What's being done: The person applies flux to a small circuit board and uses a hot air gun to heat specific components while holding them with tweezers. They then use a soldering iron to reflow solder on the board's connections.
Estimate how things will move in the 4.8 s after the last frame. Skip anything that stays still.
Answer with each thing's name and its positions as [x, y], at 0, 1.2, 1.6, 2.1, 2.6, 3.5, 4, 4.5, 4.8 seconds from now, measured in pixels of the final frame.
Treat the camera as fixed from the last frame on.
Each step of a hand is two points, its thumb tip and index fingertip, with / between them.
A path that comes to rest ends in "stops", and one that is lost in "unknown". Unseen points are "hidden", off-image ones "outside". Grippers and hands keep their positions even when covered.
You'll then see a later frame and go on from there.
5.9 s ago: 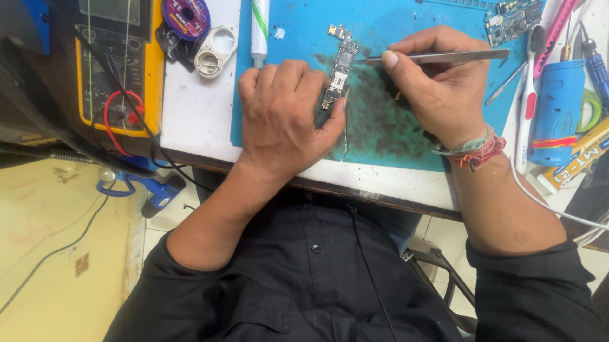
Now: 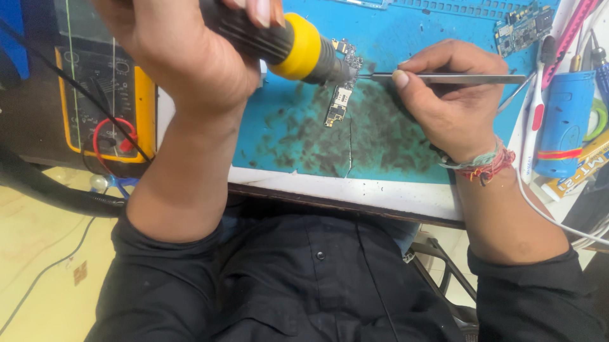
metal tweezers: [443, 79] [454, 61] [459, 62] [459, 65] [454, 61] [448, 64] [454, 57] [459, 59] [460, 60]
black and yellow hot air gun: [271, 38] [287, 85] [281, 96] [78, 141] outside hidden hidden hidden hidden
white and green flux syringe: hidden hidden hidden [271, 52] [271, 52] [271, 52] [319, 53] [366, 52] [371, 57]
left hand: outside [346, 36]/[313, 74] [332, 64]/[300, 76] [4, 212]/[41, 200] outside/[14, 93] [284, 57]/[250, 39] [324, 50]/[310, 38] [369, 73]/[365, 26] [368, 77]/[371, 33]
right hand: [401, 74]/[408, 73] [423, 51]/[430, 50] [424, 52]/[432, 51] [425, 57]/[431, 55] [423, 58]/[426, 52] [417, 63]/[420, 60] [427, 49]/[428, 50] stops

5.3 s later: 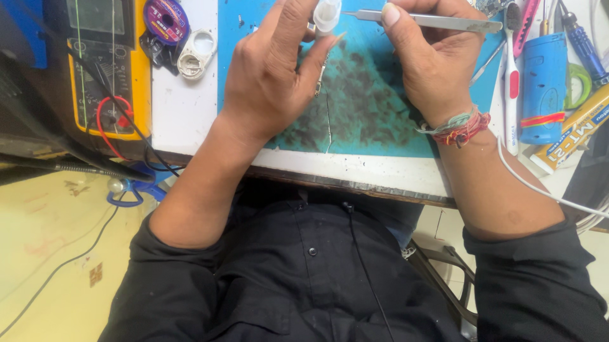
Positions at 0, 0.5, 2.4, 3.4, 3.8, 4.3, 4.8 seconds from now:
small narrow circuit board: [321, 76] [321, 76] [321, 76] [316, 54] stops
metal tweezers: [424, 21] [424, 21] [420, 24] [419, 47] [414, 48] [411, 49] [441, 19]
white and green flux syringe: [325, 16] [326, 16] [231, 11] [227, 20] stops
left hand: [331, 41]/outside [332, 39]/outside [232, 16]/outside [319, 91]/[300, 75] [321, 89]/[300, 77] [320, 90]/[300, 82] [323, 93]/[299, 87]
right hand: [391, 15]/[395, 14] [391, 15]/[395, 16] [387, 22]/[392, 13] [368, 35]/[375, 31] [370, 42]/[375, 40] [366, 42]/[373, 38] [399, 10]/outside

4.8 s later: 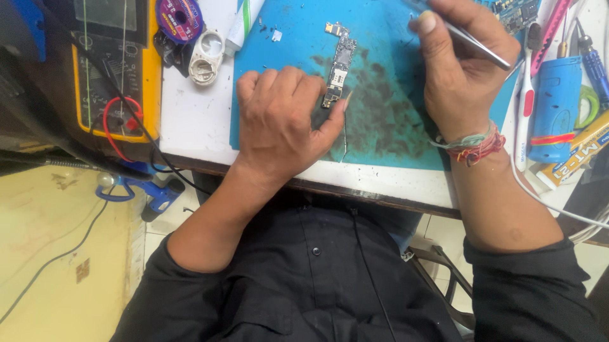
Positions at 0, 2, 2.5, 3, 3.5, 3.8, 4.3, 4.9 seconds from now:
small narrow circuit board: [340, 66] [337, 71] [337, 71] [341, 52] [334, 54] stops
metal tweezers: [457, 32] outside stops
dark grey corded soldering iron: hidden [30, 52] [465, 109] [439, 90] [421, 86] [418, 90] [417, 91] [413, 91]
left hand: [342, 104]/[319, 97] [109, 91]/[75, 39] [427, 278]/[447, 223] [302, 50]/[305, 11] [305, 63]/[296, 19] [302, 61]/[294, 24] stops
right hand: [425, 27]/[432, 9] [395, 79]/[414, 57] [437, 76]/[456, 48] [390, 75]/[400, 63] [374, 77]/[388, 71] [372, 81]/[385, 71] [370, 82]/[382, 73] [368, 82]/[378, 69]

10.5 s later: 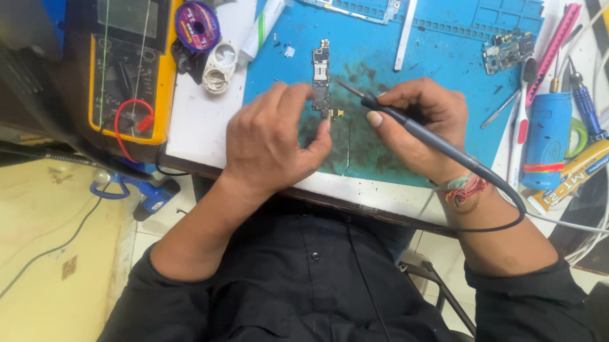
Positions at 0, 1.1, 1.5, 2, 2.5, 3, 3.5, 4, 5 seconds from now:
small narrow circuit board: [322, 81] [331, 87] stops
dark grey corded soldering iron: [419, 131] [405, 139] stops
left hand: [323, 123]/[308, 91] [321, 130]/[318, 79] stops
right hand: [377, 114]/[386, 101] [366, 126]/[377, 116] [369, 129]/[379, 118] [369, 128]/[379, 116] [367, 127]/[378, 115] [366, 130]/[374, 117] stops

